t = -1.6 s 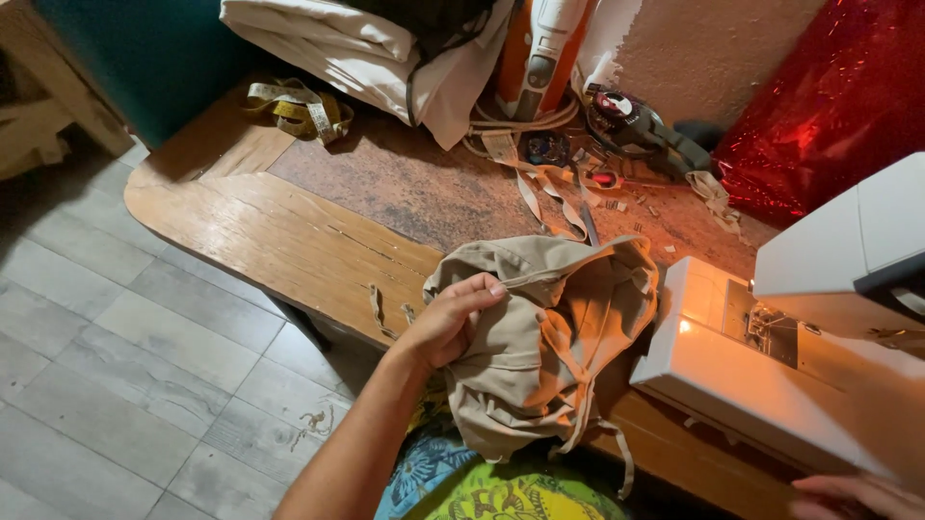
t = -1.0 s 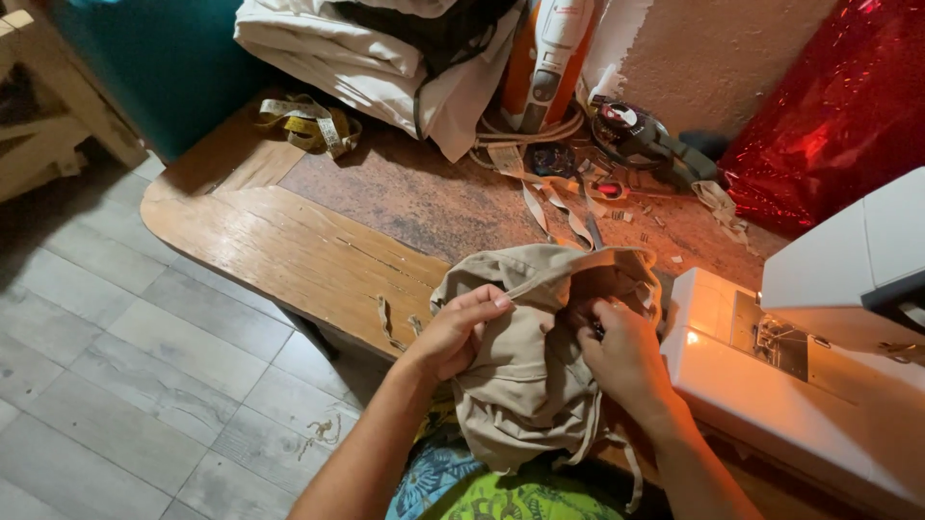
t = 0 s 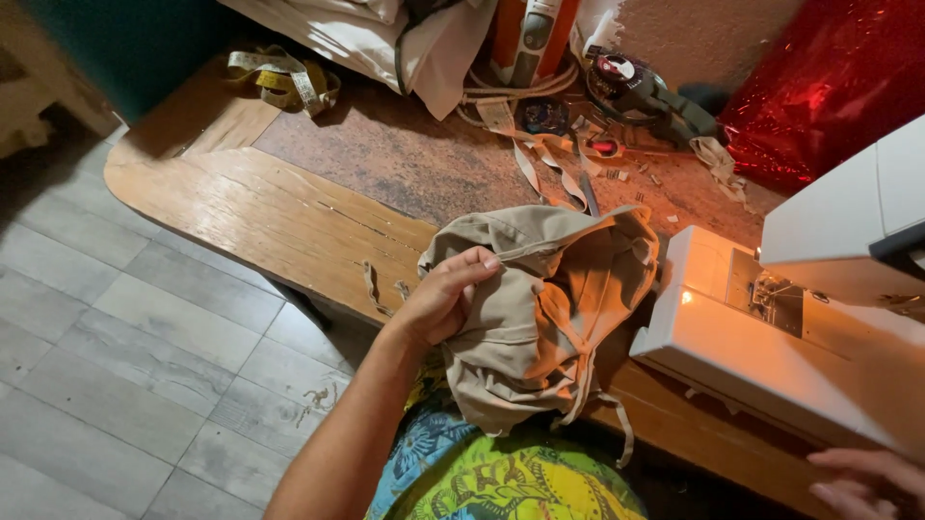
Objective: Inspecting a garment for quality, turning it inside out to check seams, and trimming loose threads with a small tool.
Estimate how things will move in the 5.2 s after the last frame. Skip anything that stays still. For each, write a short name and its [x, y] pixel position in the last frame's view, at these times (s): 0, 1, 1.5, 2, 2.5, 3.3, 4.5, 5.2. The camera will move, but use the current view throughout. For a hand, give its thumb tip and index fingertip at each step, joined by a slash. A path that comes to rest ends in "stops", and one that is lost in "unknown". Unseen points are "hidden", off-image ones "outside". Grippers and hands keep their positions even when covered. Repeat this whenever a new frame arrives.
small dark thread snips: [697, 388] [598, 296] [598, 266] [578, 316] [575, 315] [586, 316] [599, 332] [610, 327]
left hand: [498, 264]/[494, 268] [536, 274]/[535, 264] [545, 289]/[550, 298] [543, 292]/[548, 295] [542, 291]/[549, 297] [545, 294]/[546, 302] [558, 323]/[558, 310] [547, 317]/[549, 309]
right hand: [814, 490]/[811, 456] [575, 291]/[570, 261] [592, 274]/[574, 256] [566, 317]/[577, 331] [562, 315]/[573, 328] [552, 307]/[560, 291] [573, 329]/[584, 338] [561, 339]/[579, 331]

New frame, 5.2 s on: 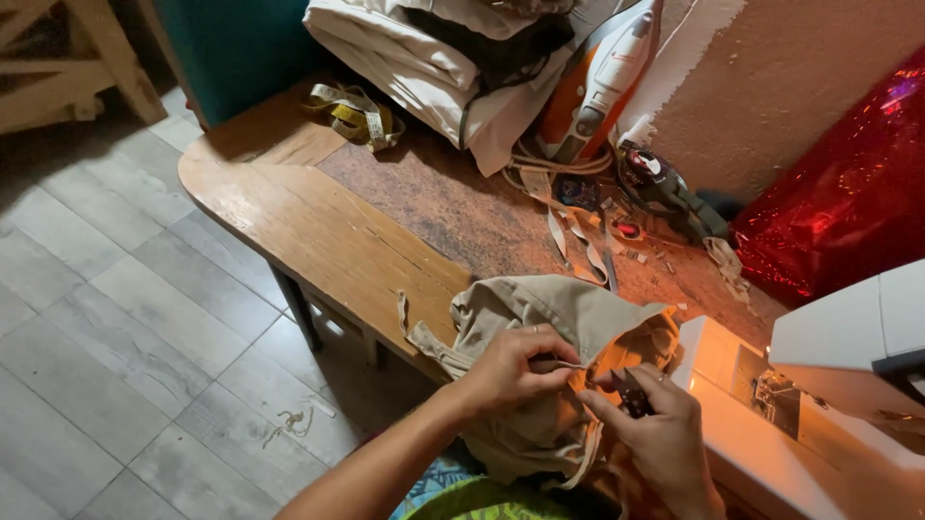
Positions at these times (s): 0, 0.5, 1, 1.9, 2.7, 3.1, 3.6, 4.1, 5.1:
small dark thread snips: [630, 393] [623, 393] [660, 369] [624, 370] [625, 347] [586, 382] [632, 365] [612, 362] [570, 355]
left hand: [573, 372]/[576, 365] [574, 366]/[605, 345] [598, 346]/[600, 345] [576, 326]/[583, 325] [568, 326]/[568, 333] [556, 317]/[558, 330] [592, 332]/[592, 289] [587, 319]/[580, 325] [567, 316]/[568, 325]
right hand: [582, 396]/[599, 392] [599, 389]/[598, 397] [634, 363]/[630, 361] [596, 349]/[595, 314] [594, 335]/[585, 336] [567, 369]/[561, 371] [619, 363]/[601, 349] [629, 373]/[589, 372] [574, 340]/[556, 358]

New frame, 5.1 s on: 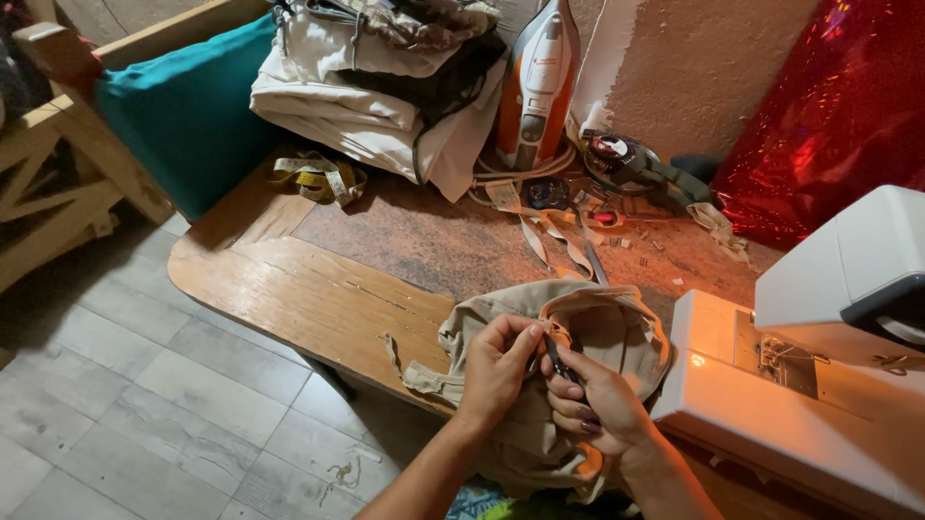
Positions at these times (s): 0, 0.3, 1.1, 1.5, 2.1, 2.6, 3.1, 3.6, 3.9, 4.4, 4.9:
small dark thread snips: [558, 361] [558, 361] [618, 329] [556, 316] [578, 293] [596, 332] [614, 361] [593, 375] [594, 369] [612, 388] [611, 361]
left hand: [540, 325]/[544, 333] [539, 325]/[544, 333] [419, 298]/[425, 273] [547, 366]/[517, 380] [515, 380]/[490, 404] [565, 335]/[543, 337] [546, 369]/[550, 365] [553, 372]/[555, 367] [557, 365]/[555, 367] [572, 346]/[560, 362] [553, 340]/[547, 363]
right hand: [559, 346]/[544, 368] [557, 346]/[545, 368] [582, 329]/[587, 335] [565, 331]/[547, 328] [570, 304]/[568, 313] [571, 336]/[576, 326] [580, 365]/[572, 351] [568, 376]/[565, 355] [572, 379]/[569, 352] [586, 388]/[581, 390] [583, 363]/[573, 365]

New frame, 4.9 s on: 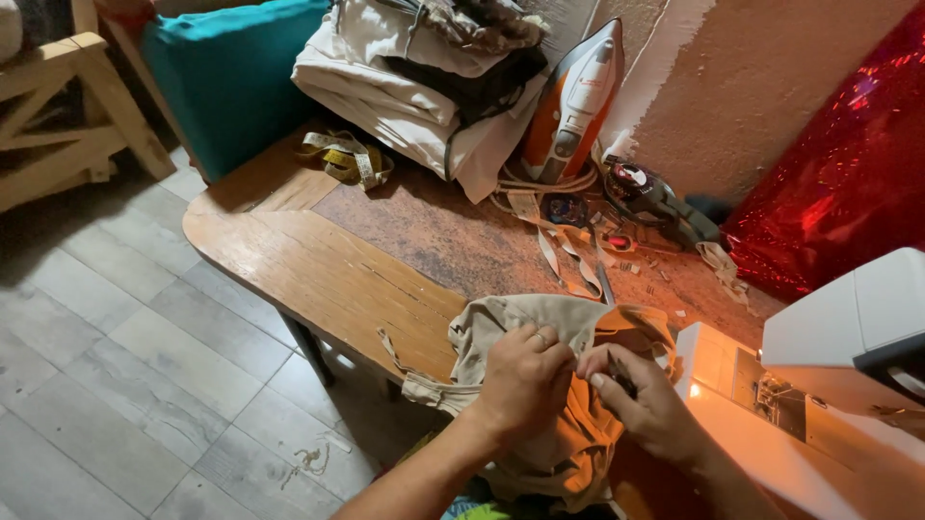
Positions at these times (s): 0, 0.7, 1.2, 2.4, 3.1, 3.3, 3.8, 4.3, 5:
small dark thread snips: [620, 378] [627, 381] [588, 329] [597, 370] [604, 381] [598, 383] [595, 390] [584, 405] [605, 394]
left hand: [570, 349]/[560, 371] [543, 364]/[535, 353] [538, 364]/[537, 361] [551, 376]/[549, 353] [551, 372]/[551, 360] [553, 373]/[550, 359] [551, 373]/[546, 362] [552, 363]/[552, 368] [544, 366]/[544, 360]
right hand: [592, 376]/[582, 377] [577, 394]/[586, 368] [580, 327]/[562, 326] [555, 352]/[548, 346] [569, 381]/[563, 365] [567, 381]/[559, 355] [562, 374]/[561, 365] [566, 398]/[548, 394] [602, 379]/[564, 354]

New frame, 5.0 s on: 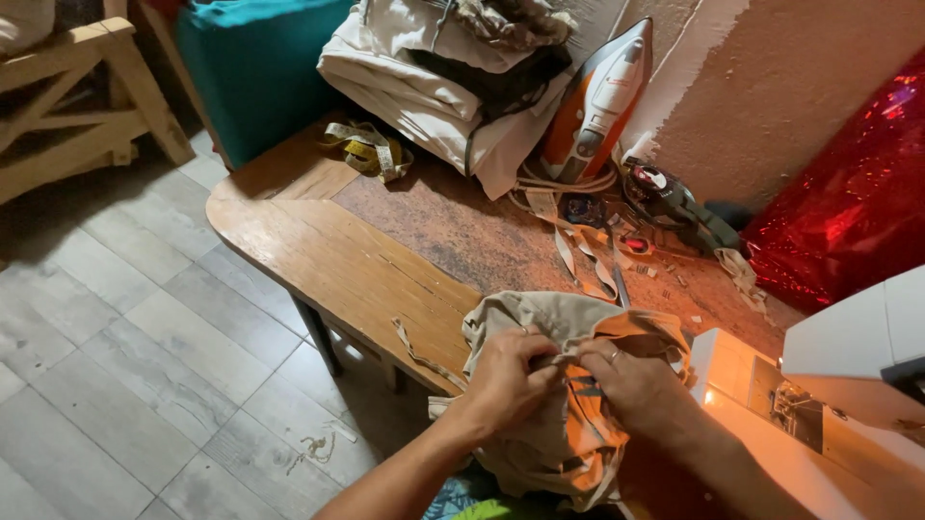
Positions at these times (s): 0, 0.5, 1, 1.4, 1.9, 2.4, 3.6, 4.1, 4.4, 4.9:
small dark thread snips: [623, 396] [640, 389] [605, 364] [585, 365] [619, 347] [608, 354] [631, 387] [626, 394] [617, 391] [612, 397]
left hand: [561, 365]/[561, 359] [561, 378]/[552, 363] [542, 372]/[535, 371] [537, 372]/[537, 367] [517, 372]/[493, 388] [557, 388]/[536, 363] [551, 366]/[545, 365] [561, 394]/[557, 392] [560, 393]/[554, 392] [569, 391]/[566, 383]
right hand: [617, 382]/[580, 354] [592, 386]/[592, 389] [570, 369]/[553, 335] [557, 383]/[549, 361] [588, 339]/[590, 339] [576, 365]/[569, 336] [597, 398]/[578, 349] [590, 387]/[576, 378] [589, 384]/[583, 379] [583, 397]/[576, 409]

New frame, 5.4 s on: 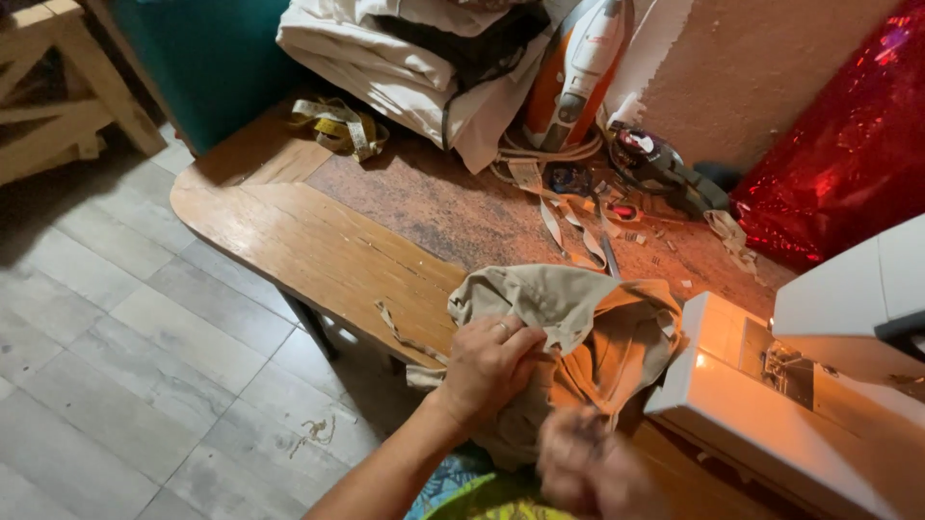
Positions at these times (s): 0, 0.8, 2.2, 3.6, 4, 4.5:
small dark thread snips: [590, 430] [574, 336] hidden hidden hidden hidden
left hand: [553, 349]/[540, 337] [513, 377]/[478, 397] [533, 344]/[537, 357] stops
right hand: [552, 443]/[561, 445] [560, 338]/[568, 351] [545, 371]/[566, 390] stops

